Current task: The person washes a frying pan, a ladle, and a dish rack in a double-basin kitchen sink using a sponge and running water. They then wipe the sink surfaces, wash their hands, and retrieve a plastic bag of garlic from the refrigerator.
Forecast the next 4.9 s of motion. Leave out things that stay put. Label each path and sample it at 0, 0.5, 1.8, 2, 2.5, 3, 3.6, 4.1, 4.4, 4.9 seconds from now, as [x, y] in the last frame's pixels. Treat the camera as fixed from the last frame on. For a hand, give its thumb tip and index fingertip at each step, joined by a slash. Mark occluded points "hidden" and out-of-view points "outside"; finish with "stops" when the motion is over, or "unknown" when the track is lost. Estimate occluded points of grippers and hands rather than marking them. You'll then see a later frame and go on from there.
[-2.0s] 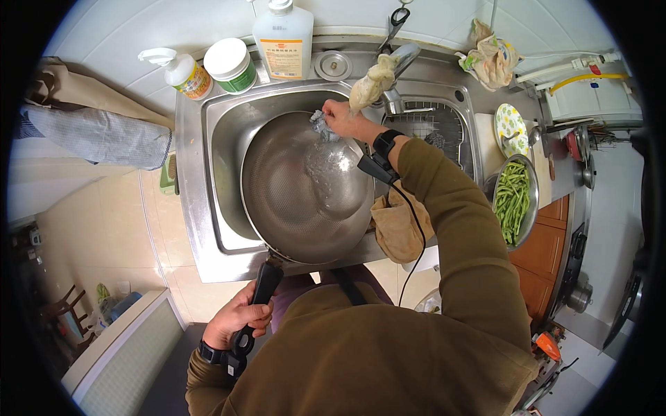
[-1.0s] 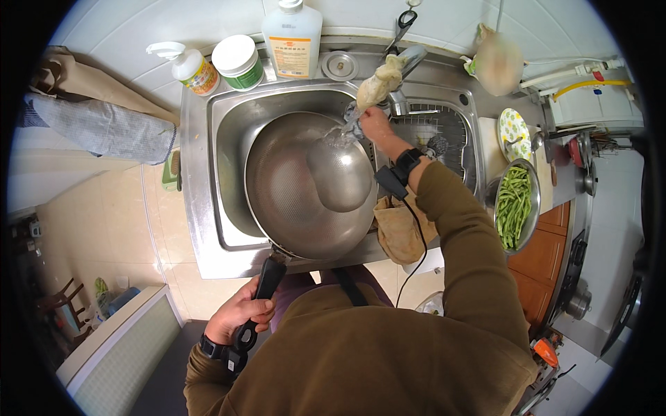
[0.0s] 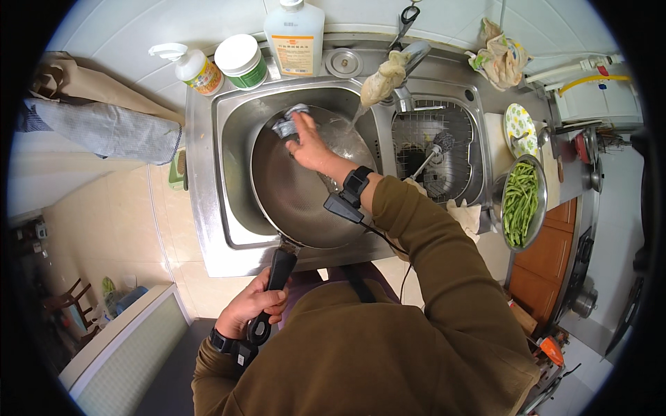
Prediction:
steel frying pan with black handle: [314, 178] [315, 171] [309, 168] [310, 163] [305, 164] [264, 151] [238, 176] [198, 250] [206, 253] [213, 237]
gray dishcloth: [288, 122] [266, 181] [301, 128] [261, 166] [372, 173] [411, 131] [412, 124] [406, 161] [393, 158] [404, 156]
left hand: [284, 296]/[288, 282] [285, 290]/[287, 275] [280, 281]/[285, 267] [281, 279]/[286, 263] [260, 275]/[269, 262] [222, 283]/[221, 267] [215, 327]/[202, 308] [225, 351]/[225, 335] [242, 345]/[243, 331] [255, 325]/[255, 314]
right hand: [287, 144]/[296, 113] [272, 189]/[261, 172] [305, 148]/[300, 127] [257, 158]/[251, 133] [379, 176]/[369, 173] [430, 102]/[419, 113] [427, 94]/[419, 103] [422, 134]/[411, 136] [408, 135]/[402, 134] [420, 147]/[421, 136]

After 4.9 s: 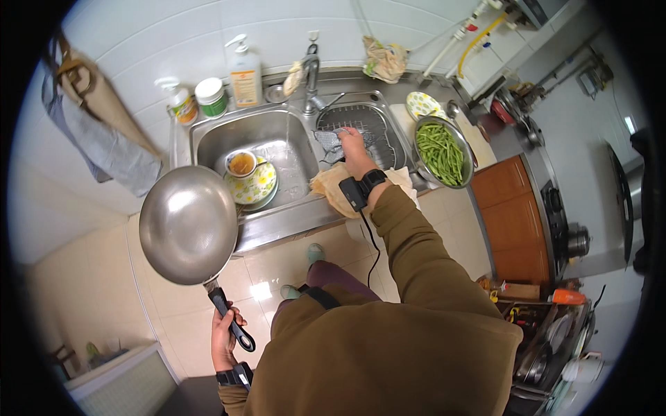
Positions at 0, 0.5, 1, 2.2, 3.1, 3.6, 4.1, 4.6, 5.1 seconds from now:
gray dishcloth: [330, 145] [400, 108] [479, 146] [369, 179] [289, 170] [275, 140] [278, 142] [280, 164] [286, 171]
steel ladle with red handle: [458, 121] [458, 121] [458, 121] [318, 163] [285, 151] [281, 167] [284, 166] [281, 164] [279, 151]
left hand: [230, 310]/[230, 303] [188, 301]/[170, 293] [289, 246]/[280, 233] [348, 170]/[351, 172] [296, 169]/[303, 175] [297, 188]/[292, 197] [294, 188]/[288, 193] [302, 187]/[298, 193] [299, 180]/[296, 183]
right hand: [338, 133]/[338, 128] [416, 96]/[411, 95] [472, 141]/[479, 143] [363, 182]/[368, 174] [285, 154]/[281, 164] [278, 132]/[275, 127] [276, 136]/[272, 131] [271, 147]/[268, 158] [281, 162]/[277, 169]

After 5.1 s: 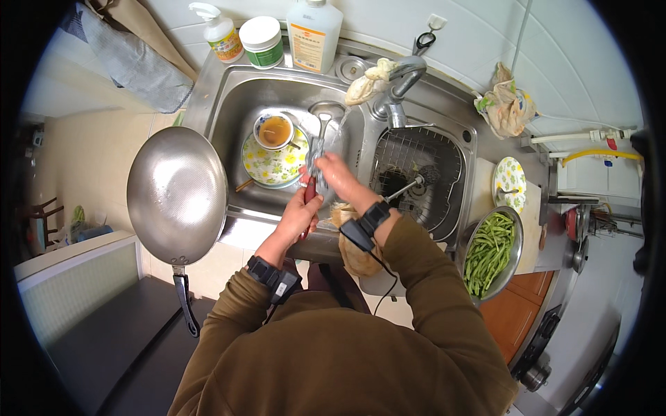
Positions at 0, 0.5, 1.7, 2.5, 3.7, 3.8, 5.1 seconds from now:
gray dishcloth: [316, 172] [308, 169] [344, 155] [349, 142] [392, 153] stops
steel ladle with red handle: [319, 144] [313, 143] [339, 158] [304, 132] [303, 165] [303, 164] [202, 203]
left hand: [321, 198]/[318, 197] [314, 199]/[309, 198] [338, 208]/[329, 210] [326, 168]/[326, 171] [322, 203]/[316, 205] [321, 205]/[313, 209] [183, 270]/[165, 257]
right hand: [315, 161]/[307, 164] [307, 169]/[300, 173] [339, 131]/[336, 136] [351, 136]/[349, 129] [405, 115]/[433, 112] [404, 114]/[431, 111] [231, 247]/[229, 250]

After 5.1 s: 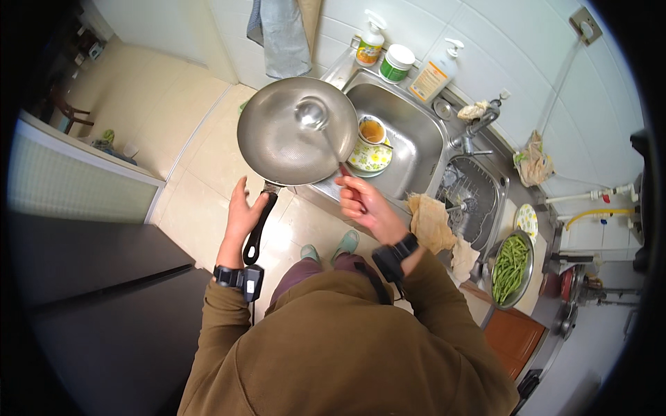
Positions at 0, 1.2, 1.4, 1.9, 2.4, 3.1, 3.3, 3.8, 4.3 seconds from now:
steel frying pan with black handle: [297, 132] [295, 107] [294, 87] [325, 81] [347, 85] [308, 94] [299, 93] [286, 100] [343, 110]
steel ladle with red handle: [328, 141] [289, 107] stops
tan towel: [430, 223] [341, 176] [311, 157] [291, 187] [387, 187] [401, 163] [366, 115] [340, 124] [399, 199]
left hand: [267, 194]/[248, 177] [264, 198]/[269, 198] [265, 181]/[269, 181] [303, 167]/[307, 167] [321, 172]/[324, 172] [286, 188]/[289, 188] [283, 185]/[285, 186] [283, 190]/[284, 190] [308, 199]/[307, 199]
right hand: [348, 179]/[342, 183] [320, 193]/[333, 169] [283, 167]/[288, 152] [314, 168]/[291, 177] [405, 191]/[397, 194] [414, 148]/[408, 145] [384, 102]/[380, 99] [318, 142]/[323, 124] [392, 215]/[403, 200]

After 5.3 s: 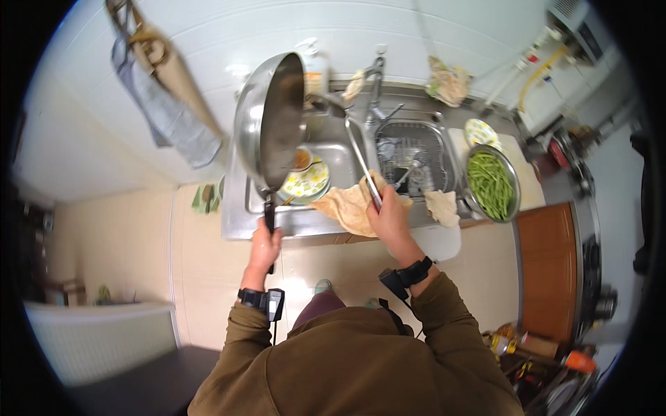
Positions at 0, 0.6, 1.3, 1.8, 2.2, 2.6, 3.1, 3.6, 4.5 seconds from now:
steel frying pan with black handle: [271, 123] [227, 109] [548, 209] [578, 248] [588, 235] [592, 217] [590, 207] [584, 202] hidden
steel ladle with red handle: [358, 156] [361, 180] [538, 241] [567, 258] [579, 243] [588, 233] [585, 220] [583, 211] hidden
left hand: [278, 230]/[269, 223] [256, 214]/[241, 206] [475, 294]/[475, 289] [545, 277]/[543, 275] [566, 246]/[565, 246] [577, 228]/[575, 227] [577, 225]/[575, 225] [557, 219]/[550, 218] [501, 310]/[495, 310]
right hand: [366, 204]/[375, 195] [390, 241]/[399, 232] [540, 300]/[534, 296] [558, 289]/[554, 292] [574, 266]/[570, 268] [583, 250]/[580, 252] [583, 231]/[580, 233] [586, 218]/[586, 219] [528, 232]/[524, 229]

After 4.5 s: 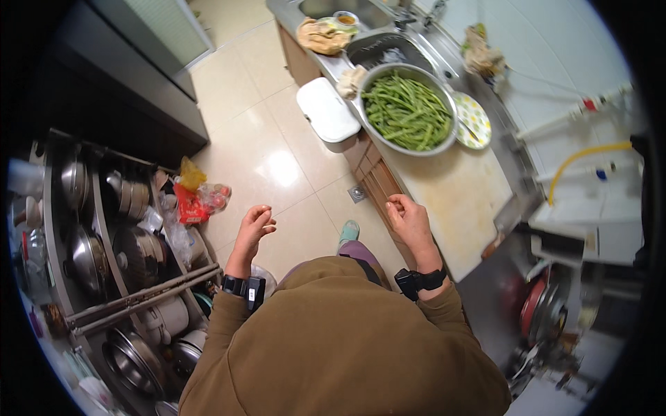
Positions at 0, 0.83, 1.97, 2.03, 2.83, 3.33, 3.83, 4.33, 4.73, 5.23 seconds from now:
tan towel: [324, 35] [324, 35] [317, 15] [316, 9] [319, 87] [326, 48] [357, 28] stops
wire dish rack: [387, 54] [387, 54] [387, 54] [387, 54] [387, 54] [387, 54] [397, 73] [396, 68] [399, 69] [391, 72]
left hand: [268, 213]/[269, 210] [181, 129]/[183, 129] [298, 39]/[308, 35] [296, 32]/[306, 27] [311, 36]/[315, 39] [319, 35]/[321, 38] [322, 31]/[324, 33] [344, 37]/[350, 39] [365, 58]/[376, 55] [362, 56]/[373, 56]
right hand: [388, 206]/[391, 202] [329, 91]/[340, 75] [299, 40]/[326, 32] [293, 31]/[319, 22] [315, 112]/[328, 126] [328, 89]/[332, 97] [349, 47]/[362, 69] [357, 53]/[363, 60] [350, 54]/[355, 58] [377, 99]/[376, 98]

